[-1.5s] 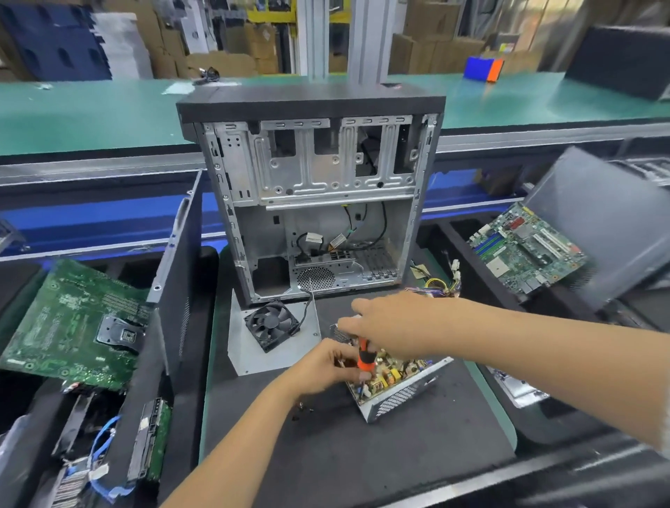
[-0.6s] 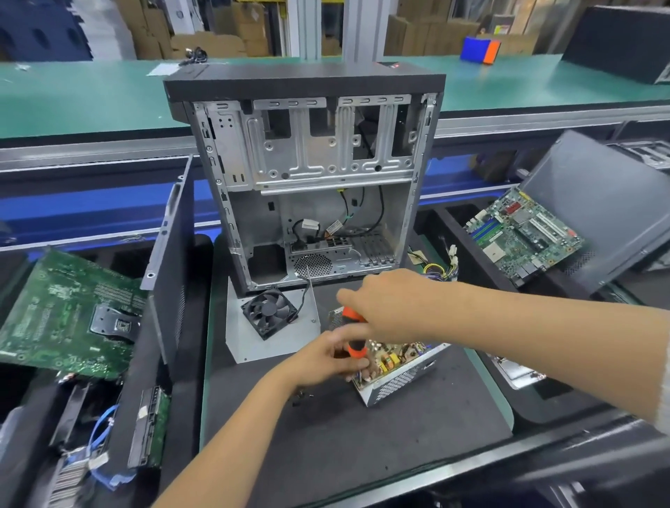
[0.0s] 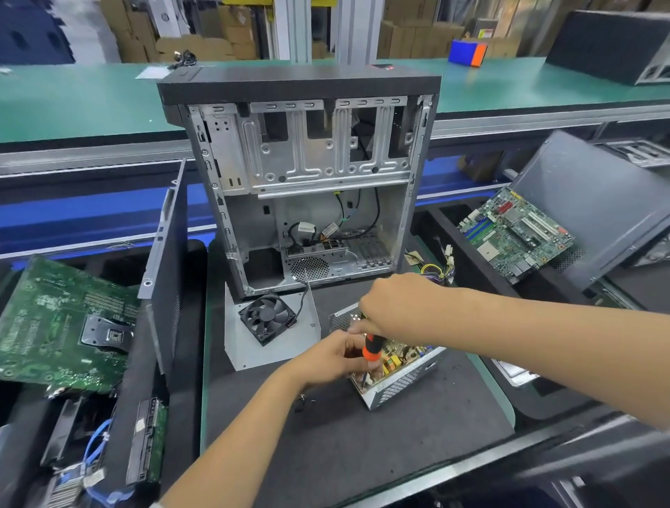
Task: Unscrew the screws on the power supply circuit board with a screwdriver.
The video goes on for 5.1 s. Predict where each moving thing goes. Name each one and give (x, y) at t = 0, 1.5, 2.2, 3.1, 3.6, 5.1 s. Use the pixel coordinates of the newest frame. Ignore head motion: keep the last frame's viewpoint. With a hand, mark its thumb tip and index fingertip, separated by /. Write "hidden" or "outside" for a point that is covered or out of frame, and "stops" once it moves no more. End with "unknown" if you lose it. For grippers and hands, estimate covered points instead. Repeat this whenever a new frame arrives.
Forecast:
orange and black screwdriver: (373, 347) (369, 344) (378, 346) (378, 334) (386, 324) (389, 337)
left hand: (383, 363)/(384, 364) (381, 366)/(378, 372) (382, 362)/(384, 365) (364, 357)/(368, 351) (366, 383)/(354, 382) (360, 384)/(358, 388)
right hand: (355, 322)/(372, 307) (379, 351)/(345, 331) (369, 322)/(366, 305) (369, 325)/(371, 311) (373, 312)/(383, 301) (380, 330)/(382, 313)

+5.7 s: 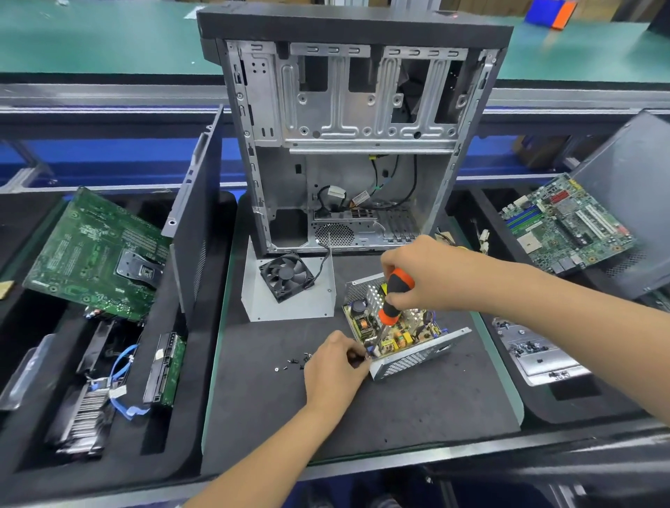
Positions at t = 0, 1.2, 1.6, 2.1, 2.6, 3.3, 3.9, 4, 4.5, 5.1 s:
orange and black screwdriver: (393, 305) (388, 315) (394, 317) (406, 316) (401, 330) (390, 333) (398, 325) (401, 325) (406, 328) (404, 321)
left hand: (370, 356)/(365, 356) (368, 358)/(367, 354) (369, 358)/(368, 355) (368, 360)/(367, 357) (368, 359)/(366, 358) (367, 361)/(365, 360) (364, 356)/(361, 357) (365, 357)/(362, 358) (365, 358)/(365, 362) (281, 365)/(284, 365)
right hand: (385, 293)/(392, 280) (381, 308)/(385, 288) (381, 310)/(405, 291) (404, 325)/(415, 292) (412, 322)/(410, 306) (405, 316)/(379, 303) (405, 300)/(390, 292) (406, 299)/(392, 290) (411, 300)/(397, 293) (405, 314)/(400, 296)

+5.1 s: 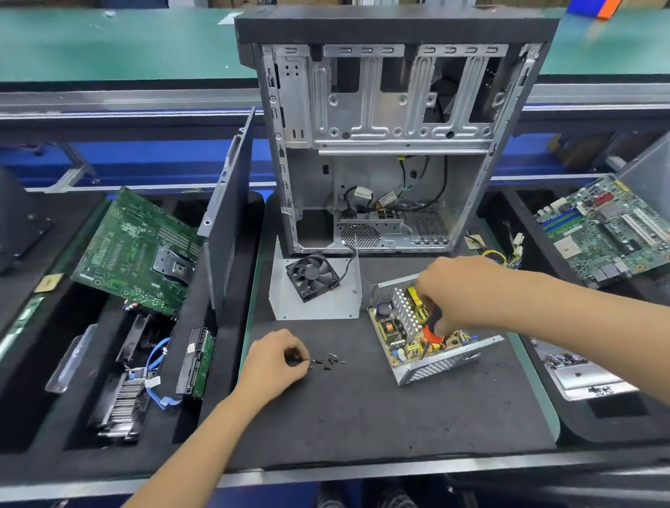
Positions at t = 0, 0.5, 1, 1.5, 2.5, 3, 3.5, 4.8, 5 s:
orange and black screwdriver: (433, 327) (470, 287) (512, 261) (523, 270) (490, 299) (483, 296) (473, 308) (469, 298) (470, 295)
open power supply with circuit board: (425, 331) (425, 331) (444, 309) (435, 312) (429, 316) stops
left hand: (306, 365)/(309, 364) (341, 326)/(355, 328) (441, 368)/(428, 362) (420, 363)/(407, 362) (444, 316)/(465, 313) (443, 303)/(462, 309) (444, 277)/(472, 323) (482, 333)/(502, 319) (476, 333)/(490, 322)
right hand: (435, 320)/(430, 301) (455, 298)/(475, 281) (502, 256)/(524, 234) (511, 261)/(539, 231) (476, 311)/(483, 285) (471, 307)/(482, 295) (481, 320)/(460, 327) (448, 291)/(469, 273) (490, 317)/(452, 291)

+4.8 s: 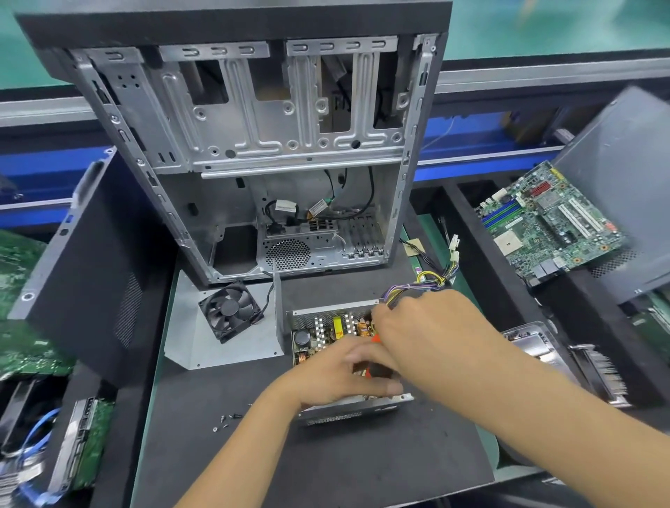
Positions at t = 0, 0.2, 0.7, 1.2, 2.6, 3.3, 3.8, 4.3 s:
orange and black screwdriver: (375, 351) (376, 347) (382, 362) (378, 364) (383, 357) (386, 357) (385, 354) (396, 347)
left hand: (399, 382)/(411, 376) (394, 382)/(399, 379) (403, 382)/(401, 365) (397, 387)/(398, 369) (397, 386)/(394, 365) (405, 392)/(405, 373) (375, 377)/(396, 340) (366, 378)/(370, 375)
right hand: (349, 346)/(378, 317) (399, 372)/(355, 345) (405, 371)/(363, 337) (390, 378)/(355, 348) (365, 393)/(352, 344) (386, 370)/(366, 341) (379, 352)/(356, 333) (388, 346)/(381, 332)

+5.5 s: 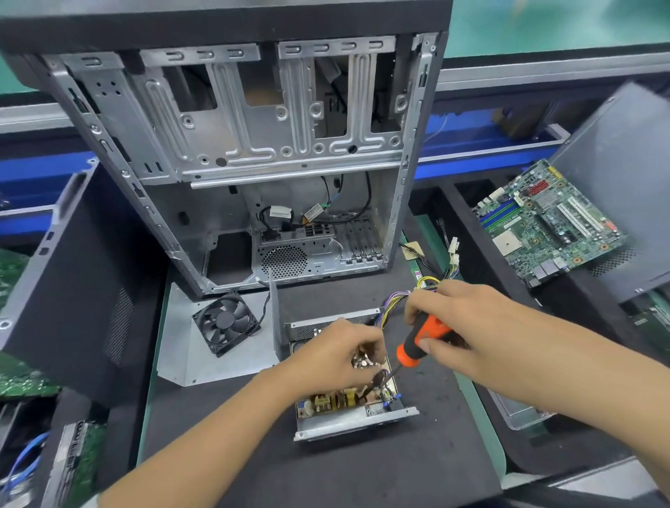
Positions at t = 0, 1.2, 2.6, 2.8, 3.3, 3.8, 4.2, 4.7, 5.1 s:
orange and black screwdriver: (417, 345) (431, 354) (414, 370) (392, 372) (411, 376) (429, 383) (433, 381) (423, 379) (417, 380)
left hand: (376, 366)/(379, 363) (362, 374)/(389, 388) (414, 384)/(427, 375) (394, 394)/(403, 400) (419, 389)/(421, 391) (421, 382)/(421, 379) (411, 366)/(411, 367) (392, 373)/(412, 365) (420, 389)/(426, 378)
right hand: (412, 339)/(404, 326) (426, 345)/(421, 331) (409, 348)/(400, 334) (409, 382)/(381, 381) (406, 341)/(410, 331) (441, 368)/(401, 359) (418, 359)/(446, 361) (432, 354)/(442, 357) (433, 363)/(423, 366)

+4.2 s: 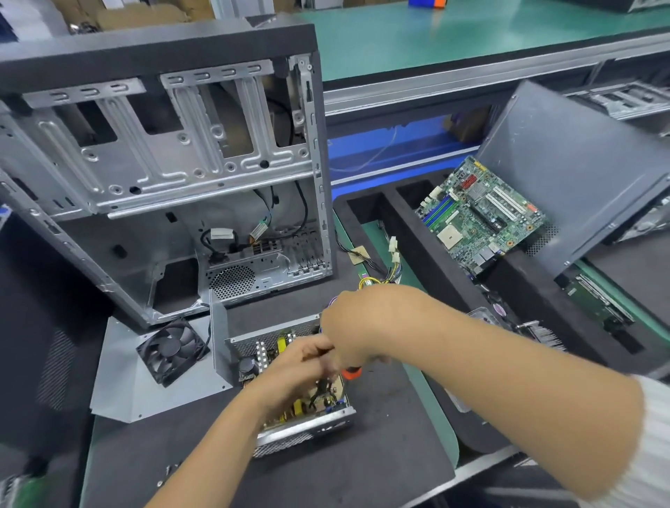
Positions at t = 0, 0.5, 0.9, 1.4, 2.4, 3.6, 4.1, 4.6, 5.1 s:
orange and black screwdriver: (352, 371) (348, 372) (342, 374) (335, 376) (335, 349) (336, 355) (329, 341) (327, 334) (337, 363)
left hand: (349, 363)/(348, 364) (325, 373)/(343, 361) (355, 385)/(359, 372) (357, 388)/(353, 384) (355, 385)/(354, 374) (354, 379)/(360, 359) (344, 368)/(348, 347) (367, 375)/(362, 355) (368, 383)/(367, 368)
right hand: (339, 353)/(361, 349) (357, 347)/(361, 347) (354, 355)/(350, 360) (330, 354)/(349, 344) (306, 371)/(331, 325) (329, 375)/(312, 336) (295, 378)/(321, 326) (296, 348)/(322, 303) (331, 333)/(330, 308)

